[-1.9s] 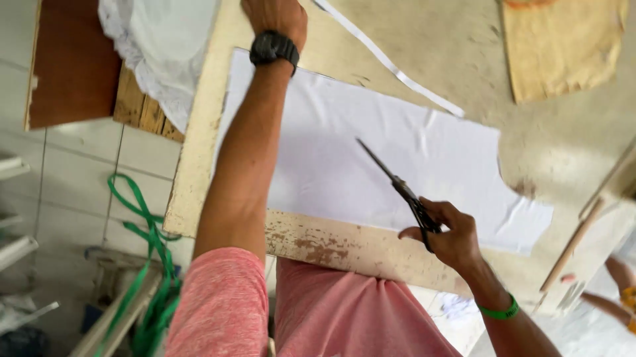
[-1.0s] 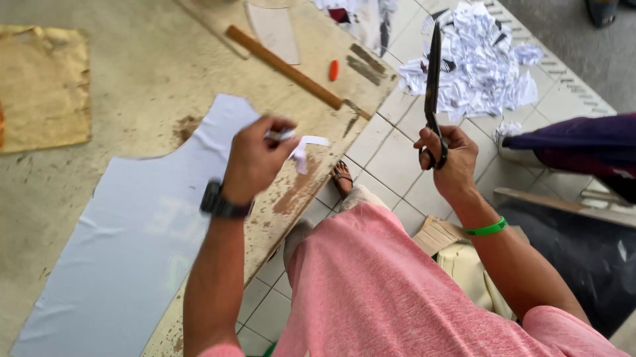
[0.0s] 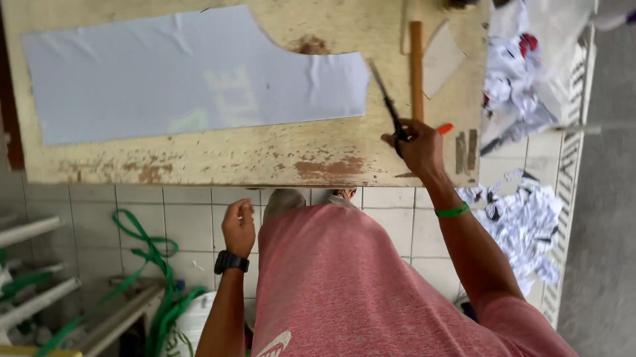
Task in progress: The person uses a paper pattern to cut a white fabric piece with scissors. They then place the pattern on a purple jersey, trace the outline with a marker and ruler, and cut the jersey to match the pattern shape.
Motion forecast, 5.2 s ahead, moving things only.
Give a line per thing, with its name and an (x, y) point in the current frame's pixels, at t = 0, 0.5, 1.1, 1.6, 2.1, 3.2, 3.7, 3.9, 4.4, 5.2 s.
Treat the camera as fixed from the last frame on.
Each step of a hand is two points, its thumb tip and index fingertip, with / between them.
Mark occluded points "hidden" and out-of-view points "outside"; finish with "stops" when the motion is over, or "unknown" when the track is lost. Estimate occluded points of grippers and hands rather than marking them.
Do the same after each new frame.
black-handled tailor scissors: (391, 109) (409, 94) (401, 90) stops
purple and white jersey fabric: (189, 79) (189, 79) (194, 80) (196, 76) (192, 77) (199, 76) (193, 75) (221, 94) (198, 81) (170, 44)
left hand: (248, 206)/(252, 203) (135, 154)/(119, 142) (83, 73)/(50, 47) (78, 61)/(43, 39) (54, 117)/(30, 109) (43, 42)/(40, 42) (32, 38)/(29, 27) (39, 45)/(46, 34) (39, 42)/(39, 41) (54, 41)/(41, 29)
right hand: (386, 140)/(400, 123) (399, 128)/(407, 113) (368, 64)/(371, 47) (366, 68)/(372, 49) (341, 75)/(342, 67) (324, 87)/(331, 83) (319, 85)/(329, 86) (287, 51)/(294, 48) (257, 6)/(257, 4) (258, 57)/(256, 48)

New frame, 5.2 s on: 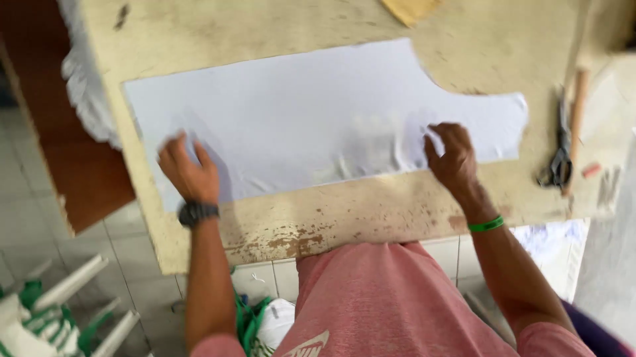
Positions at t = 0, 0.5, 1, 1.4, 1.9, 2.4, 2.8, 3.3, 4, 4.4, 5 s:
purple and white jersey fabric: (313, 119) (335, 134) (341, 133) (337, 133) (318, 132) (320, 129) (329, 122) (322, 129) (335, 168) (341, 163) (338, 162)
left hand: (194, 140)/(183, 132) (310, 179)/(280, 167) (321, 184)/(277, 163) (318, 187)/(277, 166) (194, 210)/(167, 211) (136, 103)/(134, 95) (137, 100)/(133, 95) (221, 215)/(224, 208) (260, 231)/(231, 232) (285, 235)/(233, 230) (289, 238)/(233, 230)
right hand: (431, 135)/(432, 127) (521, 123)/(532, 110) (526, 96)/(526, 98) (499, 150)/(499, 146) (488, 152)/(494, 151) (482, 157)/(496, 152) (482, 155)/(496, 152) (459, 158)/(473, 149) (485, 173)/(493, 173) (518, 140)/(523, 141) (514, 134)/(518, 139)

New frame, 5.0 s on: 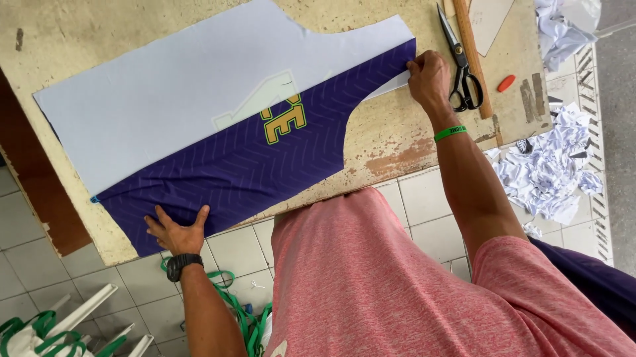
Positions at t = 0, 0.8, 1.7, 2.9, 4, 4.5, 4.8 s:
purple and white jersey fabric: (234, 124) (240, 134) (256, 130) (255, 119) stops
wooden ruler: (472, 55) (472, 55) (472, 55) (463, 50) (354, 94) (384, 84) (410, 104)
left hand: (207, 207)/(155, 208) (200, 227)/(163, 226) (245, 226)/(189, 236) (348, 173)/(329, 165) (348, 101)/(353, 88) (396, 105)/(385, 99) (427, 122)/(412, 120)
right hand: (411, 62)/(416, 67) (425, 129)/(431, 129) (445, 139)/(447, 136) (472, 36)/(477, 30) (501, 114)/(502, 112) (453, 143)/(452, 139) (429, 161)/(441, 158)

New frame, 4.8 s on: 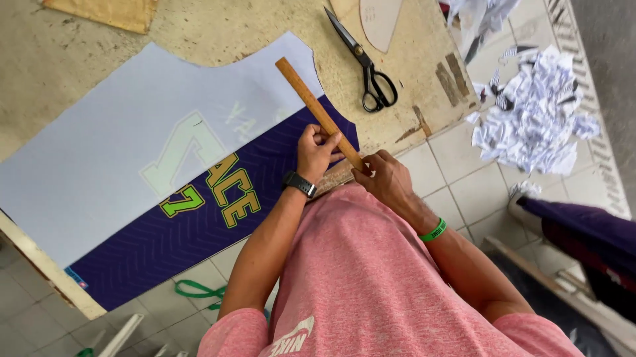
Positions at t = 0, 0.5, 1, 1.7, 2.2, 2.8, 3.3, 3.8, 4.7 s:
black-handled tailor scissors: (365, 63) (365, 63) (365, 63) (365, 63) (365, 63) (365, 63) (365, 63) (365, 63) (392, 43)
wooden ruler: (324, 117) (336, 131) (337, 133) (346, 140) (345, 140) (344, 139) (345, 138) (346, 134) (287, 135)
small red-orange marker: hidden hidden hidden hidden (366, 128) (310, 85) (342, 46) hidden hidden
left hand: (340, 135)/(327, 134) (307, 105)/(299, 88) (319, 110)/(306, 87) (324, 109)/(311, 87) (324, 109)/(310, 88) (324, 111)/(311, 89) (324, 108)/(310, 88) (324, 102)/(308, 82) (236, 133)/(211, 130)
right hand: (351, 172)/(366, 165) (355, 184)/(367, 183) (358, 188)/(369, 185) (367, 190)/(378, 183) (364, 129)/(364, 124) (315, 79)/(310, 77) (354, 50)/(342, 54) (366, 189)/(371, 188) (389, 56)/(403, 51)

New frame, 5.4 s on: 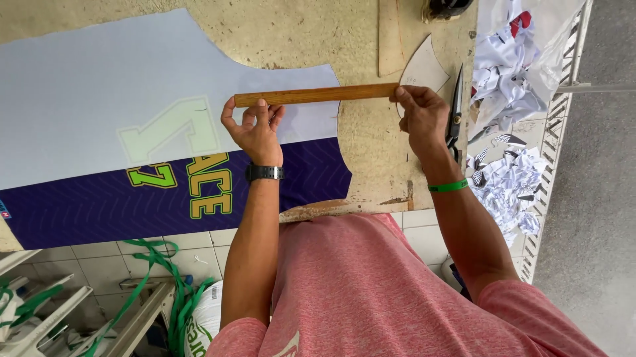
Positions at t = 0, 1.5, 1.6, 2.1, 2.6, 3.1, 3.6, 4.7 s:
wooden ruler: (318, 94) (343, 69) (343, 69) (337, 71) (334, 73) (332, 75) (340, 73) (280, 96)
small red-orange marker: hidden hidden hidden (293, 76) (267, 74) (254, 28) hidden (362, 140)
left hand: (260, 103)/(234, 98) (285, 85)/(268, 78) (286, 85)/(266, 81) (283, 84)/(260, 84) (286, 88)/(262, 85) (285, 86)/(261, 86) (285, 85)/(267, 82) (229, 70)/(207, 52)
right hand: (399, 87)/(401, 88) (416, 57)/(423, 57) (419, 59)/(429, 53) (298, 81)/(293, 73) (260, 74)/(266, 63) (255, 17)/(265, 24) (410, 59)/(420, 59) (343, 139)/(353, 151)

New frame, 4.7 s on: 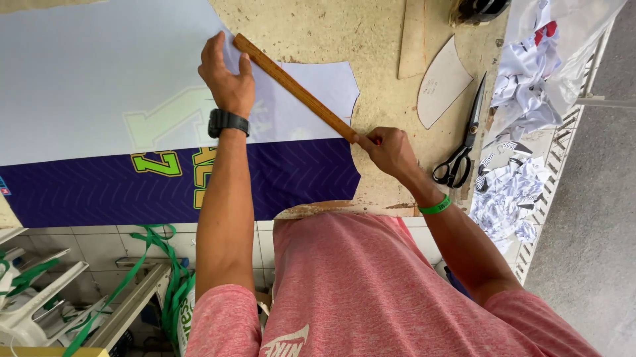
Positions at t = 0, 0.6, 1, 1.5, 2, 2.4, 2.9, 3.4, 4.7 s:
wooden ruler: (296, 88) (294, 86) (294, 86) (294, 86) (289, 83) (294, 86) (294, 85) (299, 81) (429, 17)
small red-orange marker: (377, 141) (388, 132) (384, 135) (374, 126) (291, 70) (285, 67) (377, 127) hidden (432, 48)
left hand: (245, 56)/(224, 35) (325, 107)/(269, 66) (325, 107)/(270, 65) (324, 107)/(269, 65) (322, 105)/(269, 66) (327, 109)/(272, 67) (325, 108)/(271, 66) (312, 105)/(269, 74) (341, 135)/(343, 129)
right hand: (357, 138)/(367, 151) (384, 141)/(386, 124) (381, 141)/(379, 130) (376, 132)/(373, 124) (299, 71)/(295, 64) (285, 68)/(285, 63) (385, 129)/(375, 125) (349, 128)/(357, 126) (453, 179)/(476, 154)

